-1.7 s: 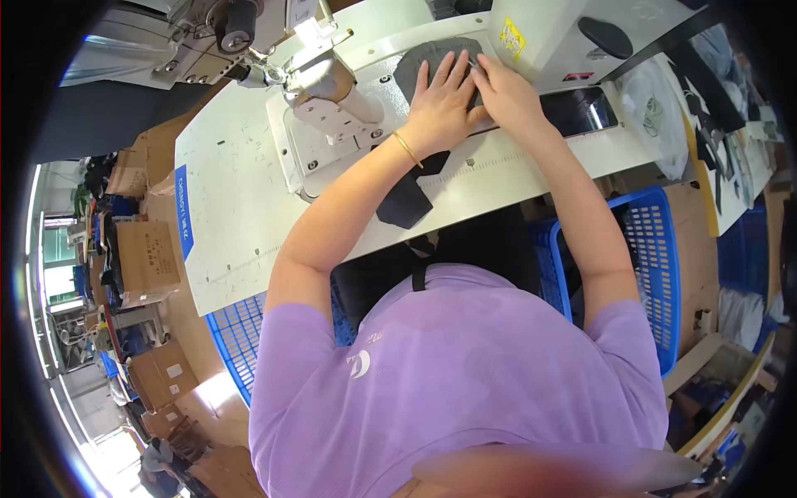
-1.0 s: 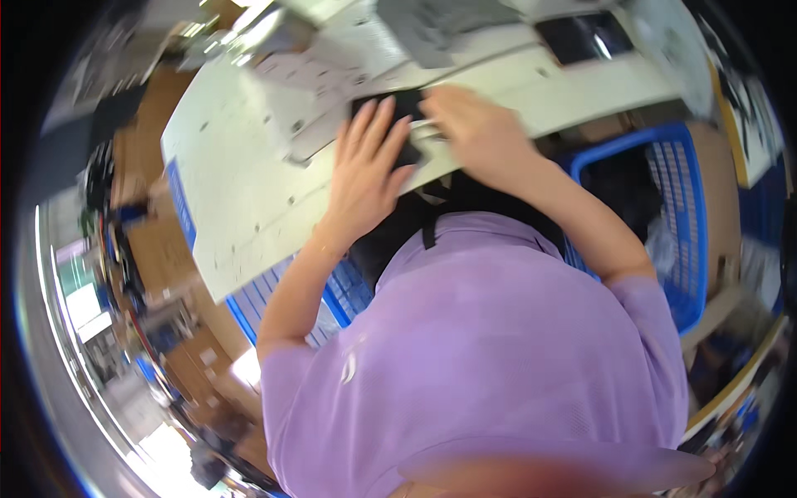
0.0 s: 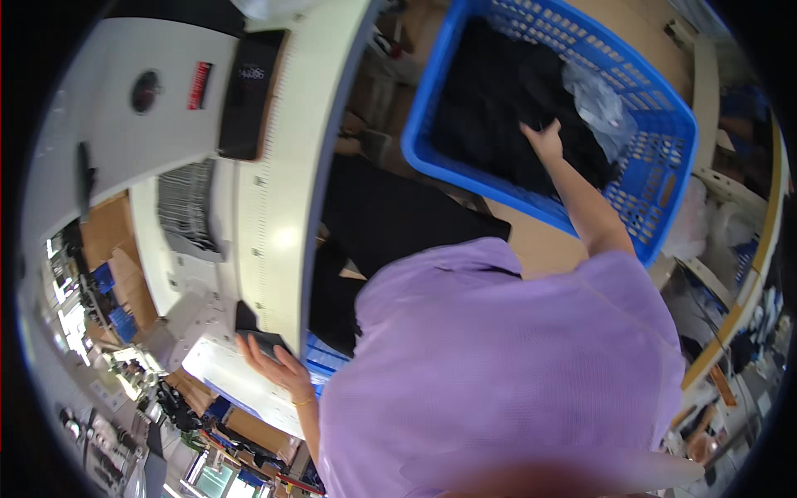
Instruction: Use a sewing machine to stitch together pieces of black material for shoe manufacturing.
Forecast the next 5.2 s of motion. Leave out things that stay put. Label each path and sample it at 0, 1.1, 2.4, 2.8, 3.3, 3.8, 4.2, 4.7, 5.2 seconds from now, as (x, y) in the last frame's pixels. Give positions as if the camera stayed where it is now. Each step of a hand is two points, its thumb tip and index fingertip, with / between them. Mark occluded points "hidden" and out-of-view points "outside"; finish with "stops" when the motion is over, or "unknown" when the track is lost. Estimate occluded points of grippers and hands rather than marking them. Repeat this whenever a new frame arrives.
metal thread snips: hidden hidden (215, 324) (261, 330) (267, 319) (200, 339) (219, 304) (183, 225) (175, 216)
black angular fabric piece: hidden hidden hidden hidden (243, 331) (223, 358) (243, 357) (240, 348) (239, 347)
bunch of black fabric pieces: (538, 106) (590, 94) (241, 366) (244, 361) (242, 355) (232, 399) stops
small stack of black fabric pieces: (259, 334) (258, 341) (230, 408) (230, 408) hidden hidden hidden hidden hidden
left hand: (275, 346)/(250, 336) (285, 347)/(253, 342) (277, 346)/(236, 349) (266, 336)/(249, 344) (231, 365)/(228, 366) (235, 361)/(224, 369) (232, 356)/(233, 355) (225, 349)/(227, 341) (220, 346)/(222, 339)
right hand: (518, 126)/(558, 120) (611, 77)/(601, 68) (230, 334)/(215, 320) (251, 317)/(235, 334) (258, 309)/(249, 327) (208, 356)/(216, 350) (218, 317)/(212, 313) (187, 224)/(174, 229) (188, 220)/(180, 211)

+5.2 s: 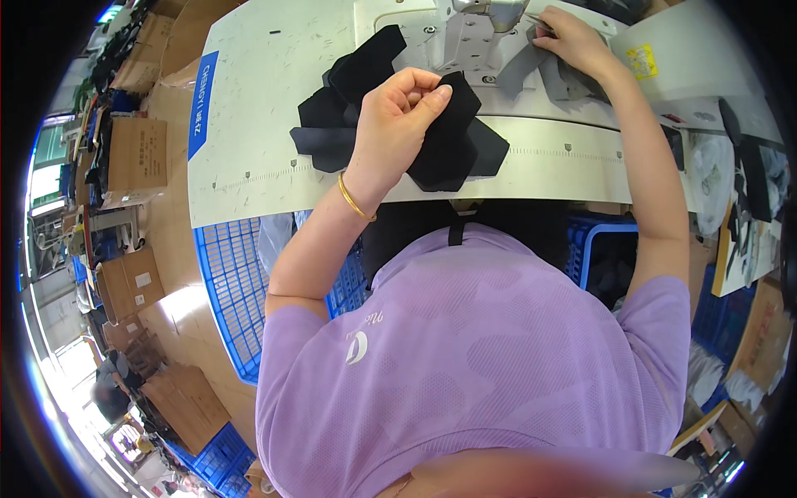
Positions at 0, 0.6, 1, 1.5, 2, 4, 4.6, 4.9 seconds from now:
metal thread snips: (540, 25) (529, 80) (532, 91) (531, 131) (537, 118) (517, 14) (537, 22) (530, 15)
curved gray fabric strip: (521, 67) (398, 98) (398, 97) (399, 95) (403, 97) outside outside outside
black angular fabric piece: (451, 122) (468, 138) (461, 149) (468, 143) (469, 145) (432, 40) stops
left hand: (448, 91)/(449, 92) (458, 94)/(462, 84) (454, 88)/(452, 84) (449, 74)/(456, 74) (451, 79)/(458, 81) outside outside outside
right hand: (539, 41)/(542, 30) (476, 79)/(489, 81) (480, 90)/(488, 86) (485, 110)/(489, 101) (492, 102)/(493, 111) (483, 10)/(474, 42) (498, 8)/(475, 30) (487, 10)/(474, 33)

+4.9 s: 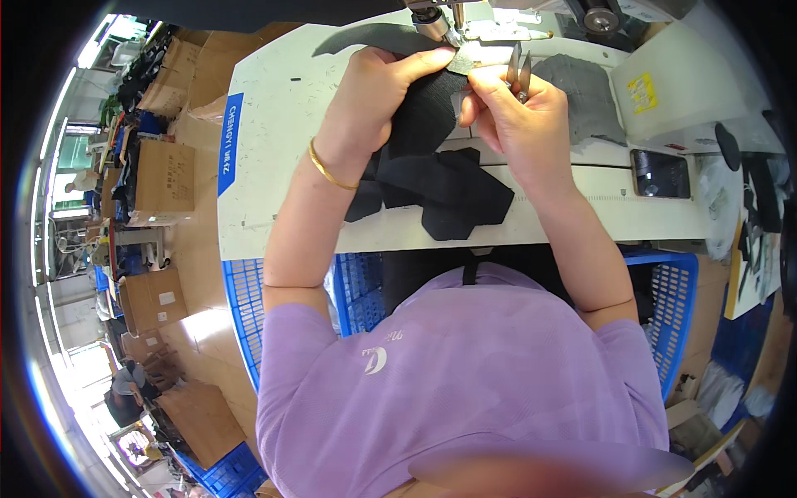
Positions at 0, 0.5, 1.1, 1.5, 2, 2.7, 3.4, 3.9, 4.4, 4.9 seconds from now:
metal thread snips: (519, 75) (511, 72) (510, 84) (500, 93) (497, 115) (483, 127) (470, 169) (440, 158) (458, 134) (507, 200)
curved gray fabric strip: (391, 37) (395, 29) (372, 20) (373, 22) (370, 24) (344, 122) (385, 250) (271, 169) (272, 191) (272, 191)
black angular fabric piece: (427, 110) (421, 103) (413, 80) (412, 81) (412, 84) (407, 158) (378, 165) (286, 200) (282, 215) (282, 215)
bunch of black fabric pieces: (432, 187) (432, 187) (432, 187) (432, 187) (432, 187) (432, 187) (432, 187) (432, 187) (386, 201) (413, 192)
left hand: (443, 53)/(444, 46) (438, 52)/(446, 47) (433, 34)/(447, 20) (433, 33)/(445, 17) (435, 28)/(449, 16) (397, 97)/(389, 83) (405, 184)/(424, 170) (283, 157)/(284, 172) (431, 185)/(417, 144) (457, 188)/(460, 164)
right hand: (479, 74)/(469, 98) (473, 74)/(456, 96) (471, 92)/(457, 101) (465, 100)/(453, 110) (471, 114)/(452, 134) (474, 146)/(492, 122) (473, 182)/(473, 156) (435, 165)/(438, 141) (447, 140)/(449, 127) (505, 198)/(493, 184)

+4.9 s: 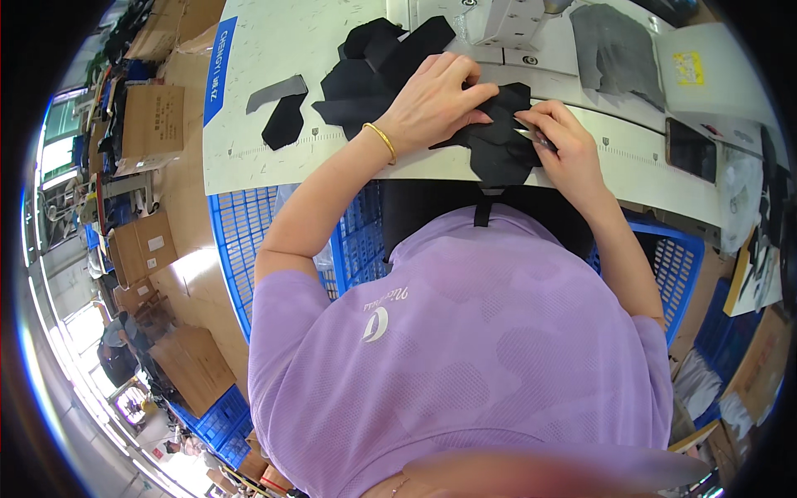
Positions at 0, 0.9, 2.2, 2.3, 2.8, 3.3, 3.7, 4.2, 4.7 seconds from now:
metal thread snips: (538, 137) (549, 104) (598, 111) (587, 120) (560, 126) (537, 188) (551, 175) (600, 24) (676, 50)
black angular fabric piece: (496, 106) (464, 35) (328, 28) (335, 33) (402, 27) (335, 119) (418, 118) (359, 96) (402, 76)
bunch of black fabric pieces: (436, 112) (452, 109) (467, 101) (484, 122) (482, 119) (463, 115) (540, 162) stops
left hand: (483, 117)/(490, 90) (450, 7)/outside (290, 2)/outside (310, 1)/outside outside/(379, 9) (314, 92)/(317, 79) (402, 93)/(398, 78) (319, 80)/(329, 77) (381, 29)/(381, 29)
right hand: (536, 135)/(525, 117) (531, 95)/(532, 76) (558, 106)/(549, 101) (555, 114)/(553, 101) (516, 102)/(527, 74) (521, 176)/(524, 137) (547, 171)/(547, 138) (601, 27)/(600, 11) (642, 52)/(642, 46)

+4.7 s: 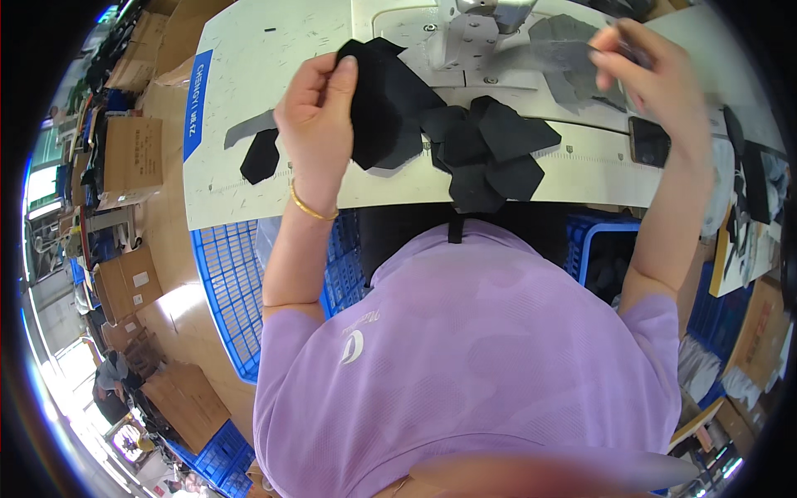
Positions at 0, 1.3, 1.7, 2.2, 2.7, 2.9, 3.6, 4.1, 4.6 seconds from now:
metal thread snips: (633, 52) (529, 85) (541, 85) (541, 102) (530, 113) (527, 107) (535, 18) stops
curved gray fabric strip: (542, 56) (390, 89) (388, 88) (393, 86) (390, 76) (387, 64) outside outside outside
black angular fabric piece: (371, 106) (464, 140) (464, 141) (460, 142) (456, 142) (457, 135) (441, 45) (436, 43) (429, 43)
left hand: (350, 62)/(350, 62) (450, 72)/(454, 76) (453, 75)/(454, 77) (444, 68)/(455, 68) (455, 68)/(453, 66) (458, 62)/(455, 60) outside outside outside
right hand: (599, 59)/(599, 54) (491, 90)/(497, 97) (497, 88)/(501, 92) (510, 98)/(489, 114) (494, 105)/(490, 107) (490, 100)/(491, 98) (497, 19)/(484, 37) stops

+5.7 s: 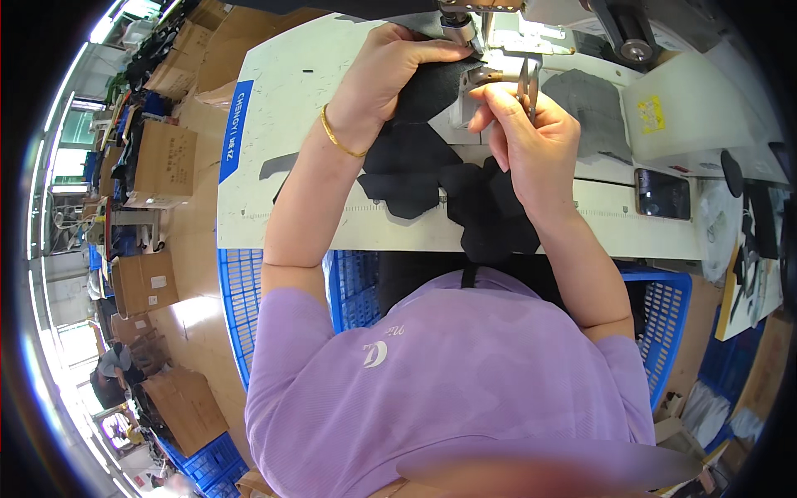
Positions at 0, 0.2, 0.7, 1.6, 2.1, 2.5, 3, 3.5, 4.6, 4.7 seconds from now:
metal thread snips: (528, 90) (527, 90) (525, 90) (449, 142) (491, 147) (462, 188) (463, 182) (492, 237) (540, 143) (529, 142)
curved gray fabric strip: (411, 20) (411, 19) (411, 20) (351, 143) (293, 157) (296, 168) stops
curved gray fabric strip: hidden hidden hidden hidden hidden hidden hidden hidden (419, 177) (418, 159)
black angular fabric piece: (431, 90) (431, 84) (431, 85) (408, 189) (305, 191) stops
black angular fabric piece: hidden hidden hidden hidden hidden (412, 196) (390, 145) (408, 168) (408, 168) hidden
left hand: (459, 48)/(467, 39) (459, 42)/(464, 34) (458, 42)/(469, 20) (406, 132)/(397, 122) (297, 155)/(295, 154) (404, 195)/(401, 183) (383, 136)/(380, 129) (429, 150)/(446, 139) (455, 140)/(459, 132) (458, 148)/(464, 136)

